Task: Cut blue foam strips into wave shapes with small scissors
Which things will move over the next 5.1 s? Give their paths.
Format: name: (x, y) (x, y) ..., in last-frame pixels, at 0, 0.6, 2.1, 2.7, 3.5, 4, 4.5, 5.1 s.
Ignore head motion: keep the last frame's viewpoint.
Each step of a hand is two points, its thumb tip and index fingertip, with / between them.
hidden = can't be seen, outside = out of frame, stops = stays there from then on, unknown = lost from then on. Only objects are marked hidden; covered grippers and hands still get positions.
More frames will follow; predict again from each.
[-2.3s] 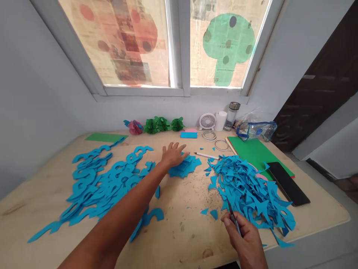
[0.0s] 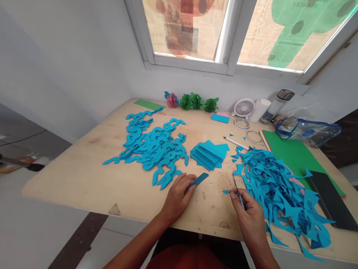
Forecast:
blue foam strip: (197, 182) (177, 166) (189, 183) (187, 183) (188, 182) (188, 182) (188, 183) (191, 183)
small scissors: (239, 194) (230, 195) (212, 185) stops
black smartphone: (331, 200) (331, 200) (321, 192) (323, 193) (337, 198) (337, 198) (333, 198) (344, 209)
left hand: (195, 185)/(200, 184) (177, 168)/(179, 174) (193, 186)/(183, 168) (192, 186)/(180, 168) unknown
right hand: (230, 192)/(227, 196) (222, 196)/(219, 195) (311, 190)/(328, 184) (314, 192)/(327, 186) (348, 241)/(354, 229) (329, 206)/(327, 196) (344, 224)/(340, 207) outside/(357, 221)

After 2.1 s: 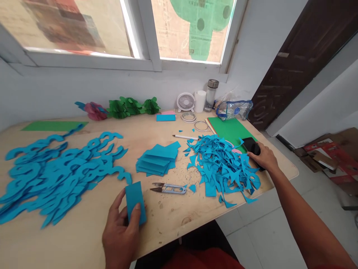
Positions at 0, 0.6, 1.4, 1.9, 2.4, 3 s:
black smartphone: (252, 150) (252, 151) (255, 151) (255, 151) (255, 152) (261, 157)
right hand: (247, 151)/(256, 142) (249, 152)/(255, 144) (269, 176)/(269, 166) (257, 158)/(255, 151) (263, 167)/(260, 156) (272, 174)/(269, 161)

